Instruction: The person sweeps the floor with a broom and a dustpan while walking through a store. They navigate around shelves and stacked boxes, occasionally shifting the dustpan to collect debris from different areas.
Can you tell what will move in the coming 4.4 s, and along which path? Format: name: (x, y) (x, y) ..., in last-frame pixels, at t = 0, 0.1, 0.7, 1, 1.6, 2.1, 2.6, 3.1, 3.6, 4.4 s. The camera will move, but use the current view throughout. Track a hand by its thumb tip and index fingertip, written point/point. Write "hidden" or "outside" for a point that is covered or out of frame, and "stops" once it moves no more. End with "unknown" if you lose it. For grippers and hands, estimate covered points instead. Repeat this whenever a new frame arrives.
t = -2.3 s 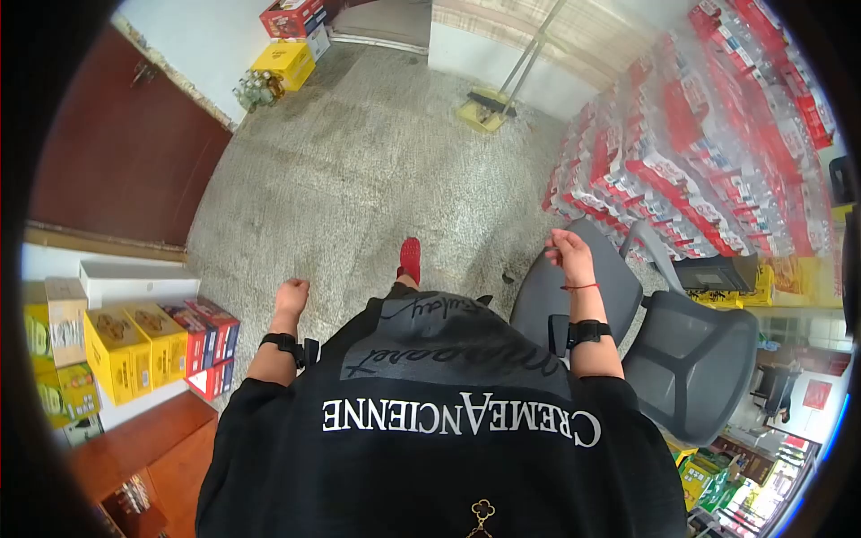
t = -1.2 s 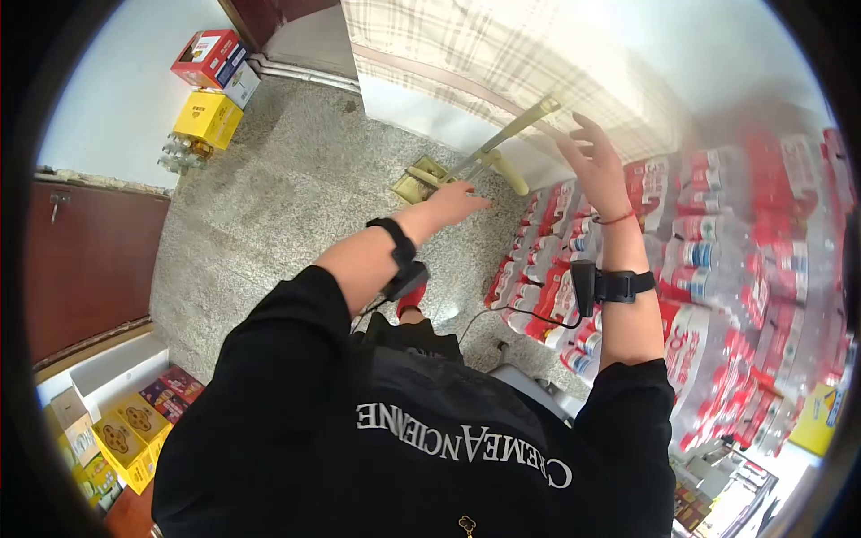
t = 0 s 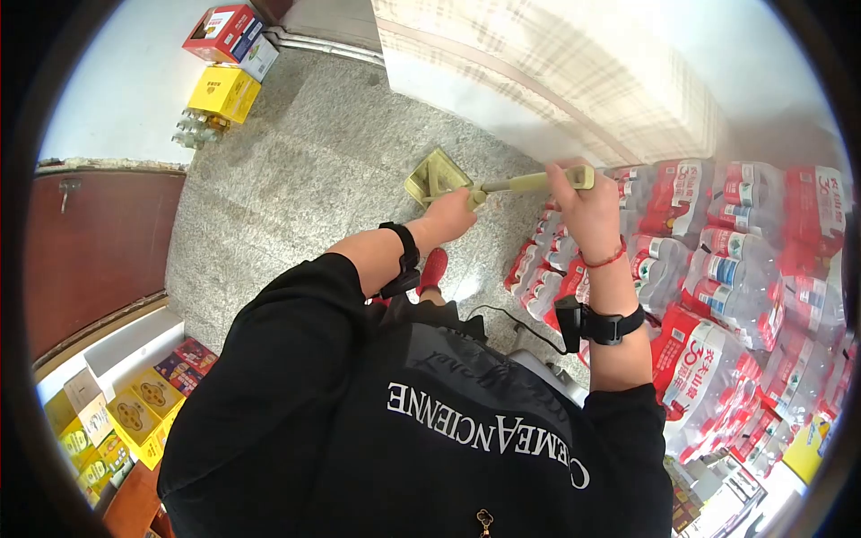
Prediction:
long-handled yellow-green broom: (504, 186) (499, 192) (535, 216) (523, 238) (524, 250) (536, 225) (455, 258) (509, 193) (433, 225) (396, 192)
yellow-green upright dustpan: (441, 183) (437, 188) (420, 194) (393, 207) (383, 216) (390, 217) (389, 218) (376, 223) (372, 226) (333, 216)
left hand: (471, 215)/(466, 201) (458, 223)/(453, 210) (352, 262)/(350, 244) (326, 262)/(327, 248) (313, 273)/(309, 261) (333, 270)/(329, 260) (335, 269)/(329, 261) (323, 272)/(316, 270) (322, 272)/(313, 269) (256, 264)/(254, 264)
right hand: (548, 170)/(554, 174) (534, 179)/(539, 182) (591, 244)/(588, 233) (536, 315)/(539, 300) (538, 336)/(544, 315) (525, 285)/(528, 269) (476, 344)/(481, 318) (500, 254)/(504, 240) (486, 271)/(475, 245) (383, 222)/(378, 199)

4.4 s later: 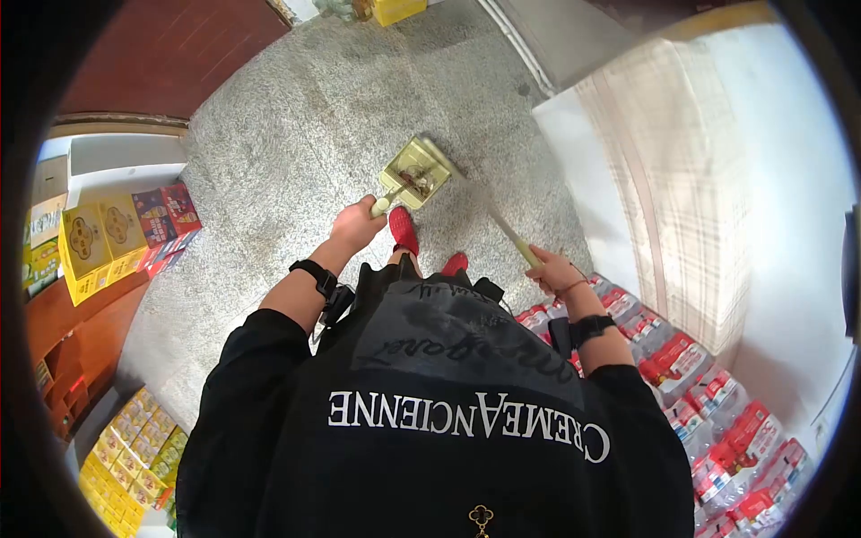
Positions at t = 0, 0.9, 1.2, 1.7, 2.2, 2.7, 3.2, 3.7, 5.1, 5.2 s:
long-handled yellow-green broom: (487, 206) (440, 122) (447, 77) (489, 42) (465, 12) (451, 12) (369, 33) (327, 41) (221, 79) (217, 73)
yellow-green upright dustpan: (410, 178) (338, 119) (350, 98) (366, 54) (360, 54) (341, 68) (300, 84) (234, 124) (195, 131) (191, 128)
left hand: (383, 218)/(374, 211) (315, 165)/(308, 165) (322, 143)/(313, 144) (344, 94)/(333, 99) (344, 92)/(332, 99) (328, 103)/(318, 113) (298, 118)/(290, 125) (234, 159)/(231, 164) (193, 161)/(192, 171) (189, 155)/(190, 165)
right hand: (529, 275)/(528, 246) (491, 177)/(492, 155) (525, 141)/(521, 123) (522, 93)/(517, 75) (546, 44)/(533, 30) (489, 40)/(486, 38) (465, 17)/(448, 17) (369, 41)/(364, 40) (258, 26)/(261, 34) (257, 18)/(256, 26)

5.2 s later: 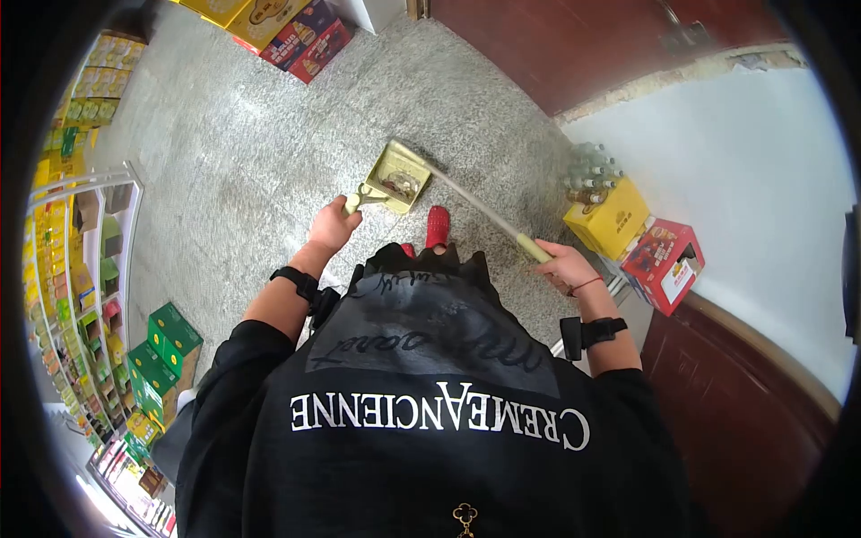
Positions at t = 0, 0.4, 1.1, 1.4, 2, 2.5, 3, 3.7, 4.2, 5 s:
long-handled yellow-green broom: (471, 200) (550, 136) (477, 129) (496, 78) (360, 121) (373, 25) (305, 106) (357, 3) (285, 78) (235, 93)
yellow-green upright dustpan: (394, 182) (392, 164) (383, 158) (368, 149) (295, 132) (254, 114) (245, 114) (247, 94) (239, 101) (181, 165)
left hand: (358, 215)/(349, 207) (353, 203)/(341, 200) (346, 186)/(336, 184) (329, 183)/(321, 182) (272, 161)/(271, 157) (239, 158)/(237, 157) (230, 152)/(228, 152) (222, 136)/(220, 139) (219, 140)/(216, 143) (172, 198)/(173, 199)
right hand: (538, 270)/(533, 243) (564, 187)/(564, 179) (555, 186)/(549, 163) (518, 128)/(518, 123) (437, 155)/(429, 140) (387, 51)/(393, 47) (351, 113)/(357, 101) (373, 23)/(381, 22) (333, 61)/(337, 65) (253, 99)/(259, 94)

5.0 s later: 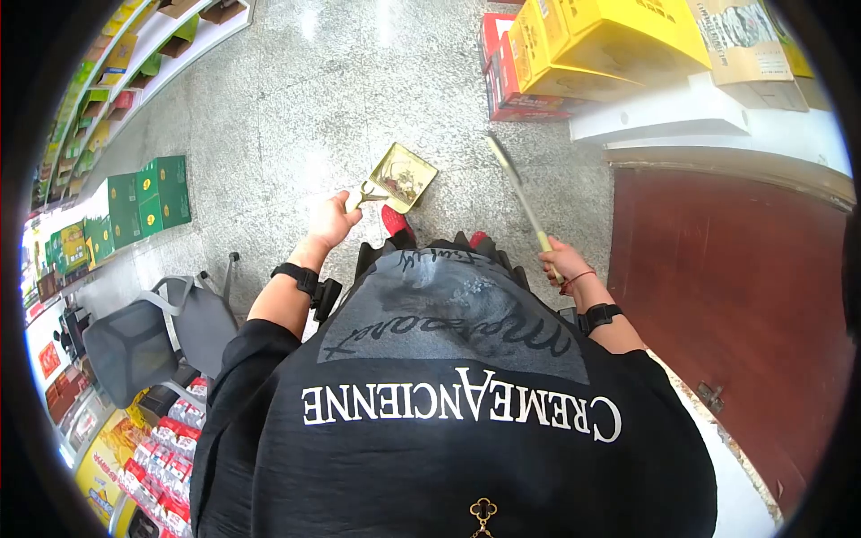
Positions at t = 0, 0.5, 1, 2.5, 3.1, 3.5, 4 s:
long-handled yellow-green broom: (521, 198) (400, 131) (410, 112) (374, 6) outside outside outside
yellow-green upright dustpan: (397, 182) (333, 160) (295, 147) (309, 30) (289, 7) outside outside
left hand: (359, 211)/(352, 202) (295, 193)/(291, 184) (262, 186)/(259, 184) (273, 49)/(267, 54) (257, 27)/(256, 30) (231, 21)/(231, 22) (222, 16)/(220, 19)
right hand: (541, 256)/(540, 240) (454, 199)/(462, 174) (418, 154)/(421, 147) (426, 21)/(425, 23) (374, 15)/(377, 16) outside outside

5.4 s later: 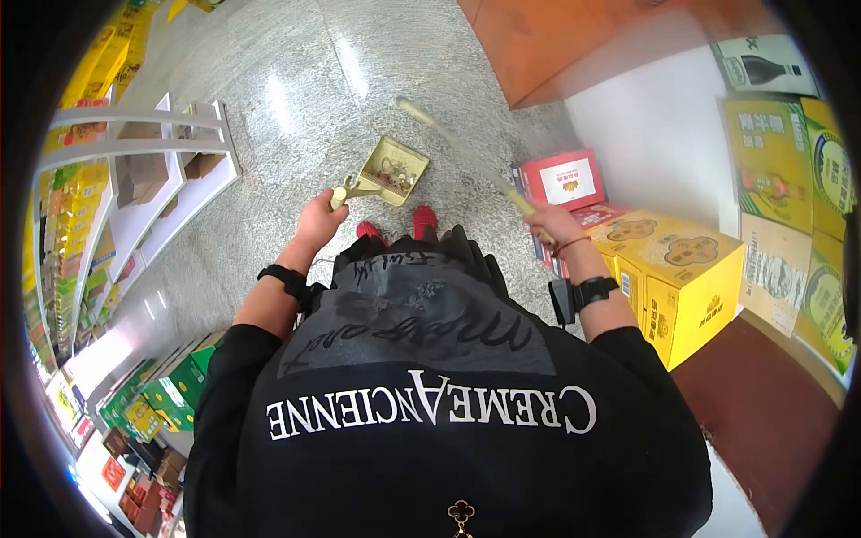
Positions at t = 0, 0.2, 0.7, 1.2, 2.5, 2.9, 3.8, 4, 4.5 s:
long-handled yellow-green broom: (467, 155) (500, 119) (431, 148) (418, 46) (374, 13) (294, 30) (278, 14) (253, 23) outside
yellow-green upright dustpan: (389, 174) (381, 171) (339, 155) (282, 124) (243, 90) (244, 54) (227, 68) (221, 66) (197, 64)
left hand: (345, 207)/(335, 204) (337, 203)/(328, 201) (312, 181)/(307, 179) (249, 170)/(246, 169) (209, 136)/(209, 140) (222, 85)/(220, 92) (202, 101)/(202, 107) (196, 100)/(196, 106) (176, 100)/(177, 105)
right hand: (526, 218)/(523, 199) (519, 168)/(519, 162) (482, 196)/(476, 179) (438, 86)/(444, 81) (379, 38)/(382, 36) (343, 17)/(347, 20) (310, 8)/(311, 10) (285, 3)/(286, 8) outside

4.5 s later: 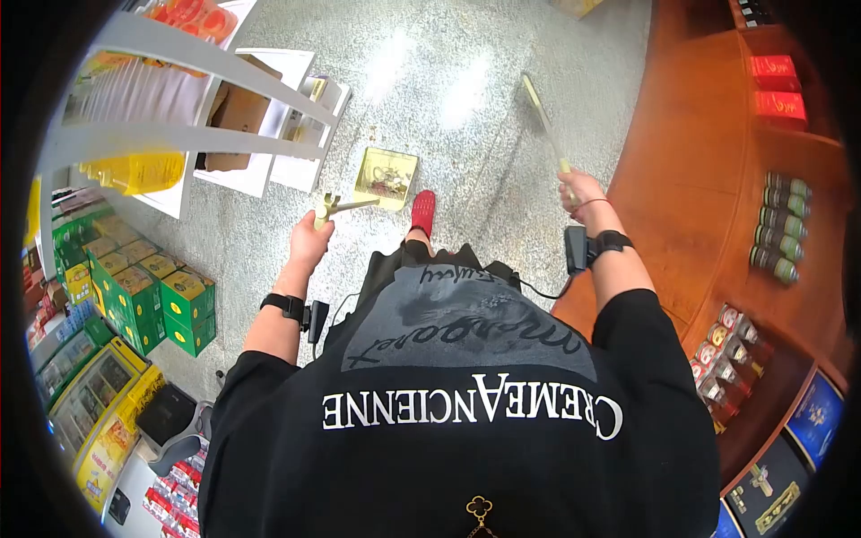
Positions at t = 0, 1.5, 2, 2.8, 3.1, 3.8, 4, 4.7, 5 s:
long-handled yellow-green broom: (549, 132) (617, 109) (675, 137) (634, 53) (657, 56) (610, 8) (651, 25) (648, 17) outside
yellow-green upright dustpan: (381, 183) (574, 82) (602, 71) (577, 1) outside outside outside outside outside
left hand: (330, 223)/(325, 219) (535, 85)/(523, 80) (575, 66)/(564, 61) (560, 0)/outside outside outside outside outside outside
right hand: (558, 174)/(559, 171) (646, 168)/(635, 159) (679, 173)/(675, 172) (670, 104)/(663, 105) (662, 75)/(660, 79) (648, 43)/(640, 49) (673, 55)/(670, 58) (667, 42)/(661, 41) (669, 24)/(657, 25)

